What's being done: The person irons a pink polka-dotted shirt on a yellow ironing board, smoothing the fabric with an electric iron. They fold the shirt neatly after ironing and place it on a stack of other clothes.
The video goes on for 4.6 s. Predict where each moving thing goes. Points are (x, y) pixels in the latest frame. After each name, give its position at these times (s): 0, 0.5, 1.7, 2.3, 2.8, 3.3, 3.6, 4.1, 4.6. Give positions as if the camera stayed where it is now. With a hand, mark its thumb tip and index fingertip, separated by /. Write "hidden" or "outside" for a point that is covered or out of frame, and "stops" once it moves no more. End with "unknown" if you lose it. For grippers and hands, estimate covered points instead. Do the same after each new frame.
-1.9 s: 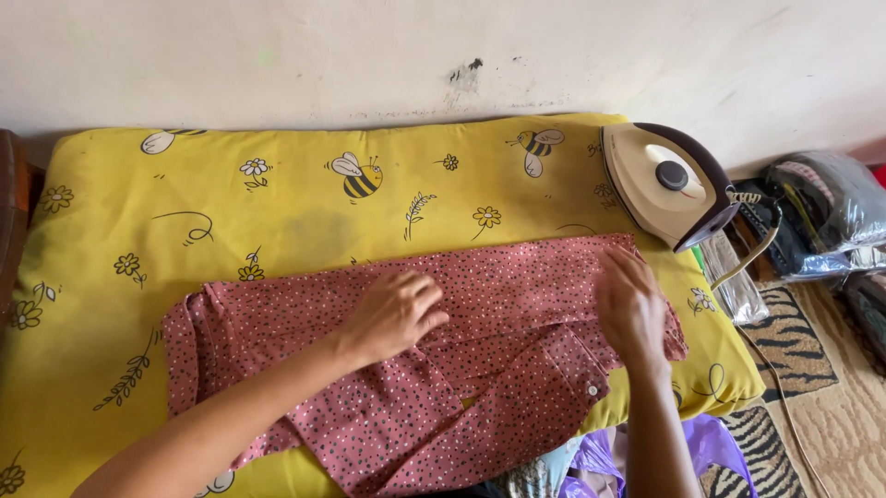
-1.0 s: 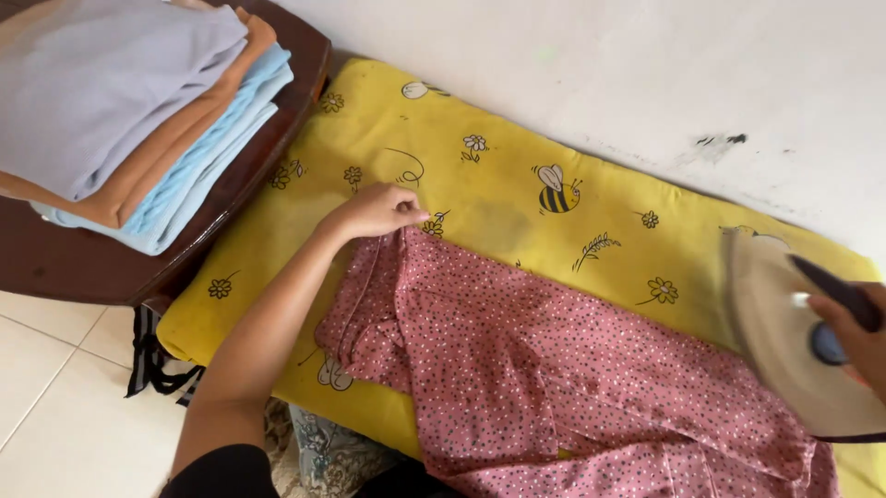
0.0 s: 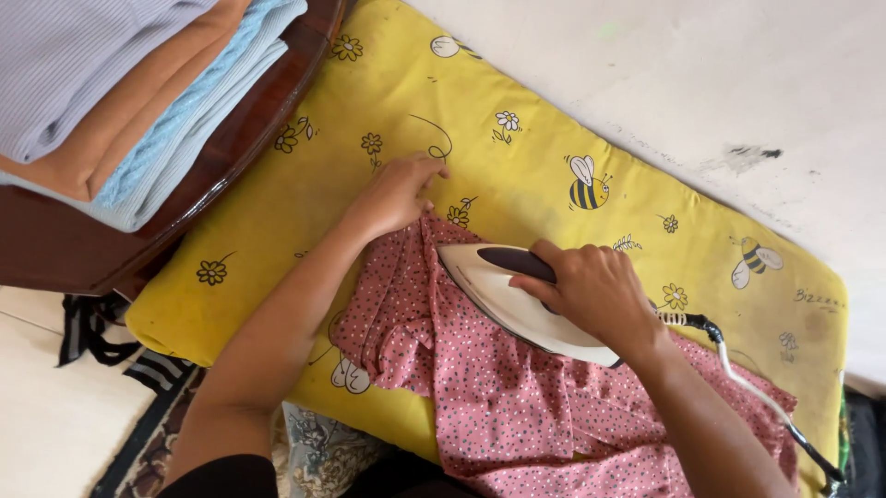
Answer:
pink polka-dotted shirt: (526, 380) (530, 373) (551, 370) (551, 370) (551, 370) (595, 379) (595, 381) (582, 370) (613, 367)
cream and purple electric iron: (529, 297) (508, 284) (676, 389) (822, 352) (857, 356) (857, 356) (857, 356) (857, 356) (842, 353)
left hand: (428, 206)/(445, 182) (426, 187)/(444, 164) (489, 272)/(513, 223) (487, 269)/(517, 220) (522, 282)/(529, 238) (536, 362)/(495, 371) (484, 330)/(506, 297) (473, 289)/(511, 258) (453, 292)/(489, 247)
right hand: (516, 282)/(541, 264) (499, 271)/(523, 253) (676, 353)/(695, 346) (836, 309)/(868, 327) outside unknown

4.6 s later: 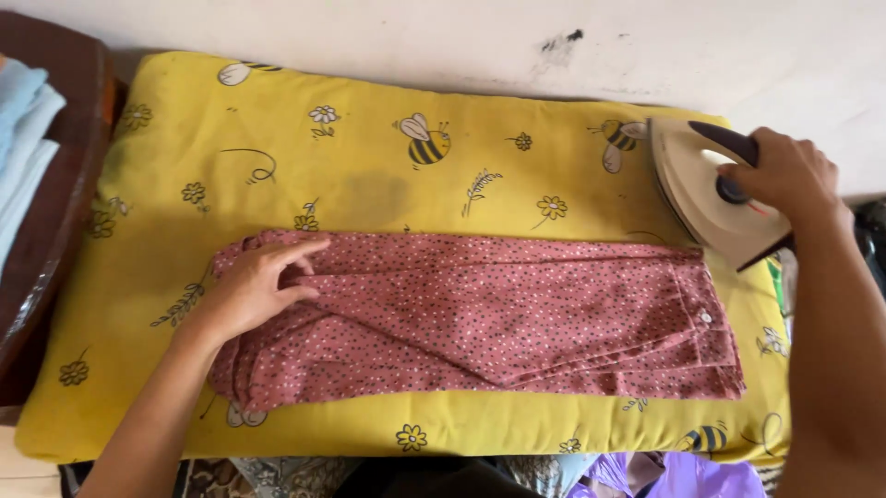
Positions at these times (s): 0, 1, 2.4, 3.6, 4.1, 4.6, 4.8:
pink polka-dotted shirt: (478, 315) (478, 315) (478, 315) (450, 315) (440, 316) (370, 316) (377, 313)
cream and purple electric iron: (720, 191) (412, 343) (666, 322) (719, 196) stops
left hand: (314, 296)/(329, 241) (259, 279)/(247, 233) (478, 345)/(461, 284) (606, 379)/(608, 337) (351, 251)/(362, 215) (294, 296)/(276, 258) (286, 295)/(267, 252)
right hand: (720, 166)/(751, 162) (396, 331)/(425, 310) (661, 279)/(692, 286) (664, 310)/(693, 318) (537, 271)/(536, 234) (429, 244)/(424, 231) (491, 237)/(494, 226)

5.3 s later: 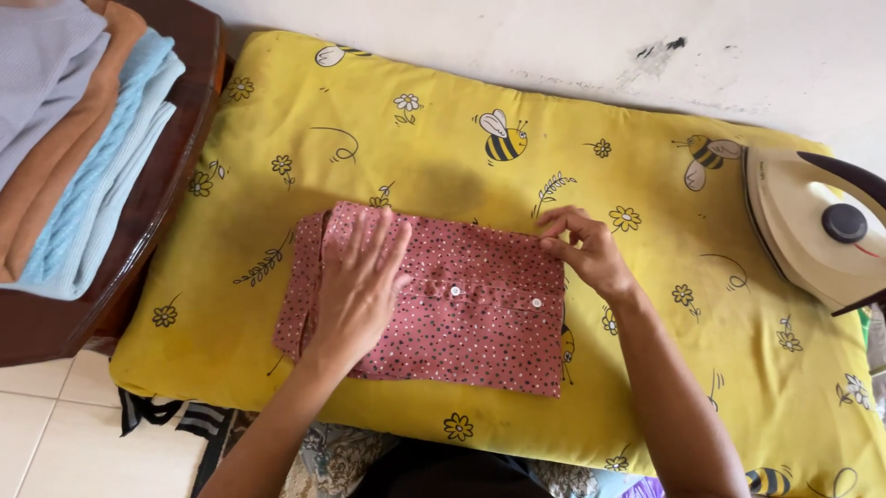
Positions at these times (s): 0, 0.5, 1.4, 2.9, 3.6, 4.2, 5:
pink polka-dotted shirt: (436, 302) (428, 300) (425, 302) (657, 308) (615, 298) stops
cream and purple electric iron: (824, 225) (824, 225) (824, 225) (824, 225) (824, 225) (828, 224) (680, 257)
left hand: (396, 272)/(401, 222) (417, 287)/(403, 236) (347, 349)/(311, 368) (570, 199)/(577, 203) (595, 297)/(597, 247) (573, 242)/(557, 232) (570, 238)/(565, 205)
right hand: (542, 243)/(546, 241) (540, 400)/(544, 334) (359, 244)/(359, 220) (543, 329)/(554, 329) (690, 282)/(717, 259) (830, 227)/(877, 206) (662, 241)/(700, 226)

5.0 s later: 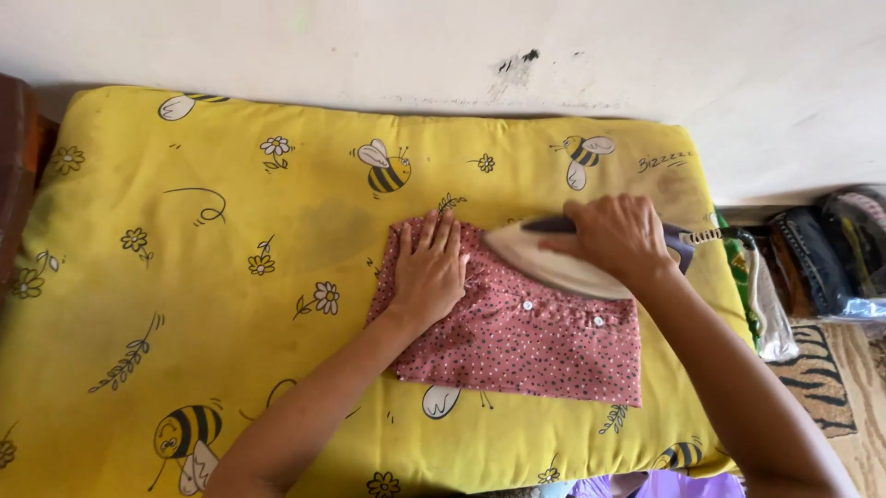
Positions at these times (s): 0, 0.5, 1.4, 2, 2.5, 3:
cream and purple electric iron: (574, 257) (744, 293) (669, 398) (565, 338) (481, 275) (444, 246)
left hand: (467, 259)/(458, 225) (475, 255)/(460, 216) (462, 300)/(460, 255) (408, 334)/(380, 282) (394, 279)/(376, 265) (388, 289)/(374, 304)
right hand: (552, 247)/(583, 226) (704, 253)/(761, 258) (640, 384)/(694, 392) (550, 306)/(598, 296) (451, 241)/(486, 224) (414, 228)/(444, 202)

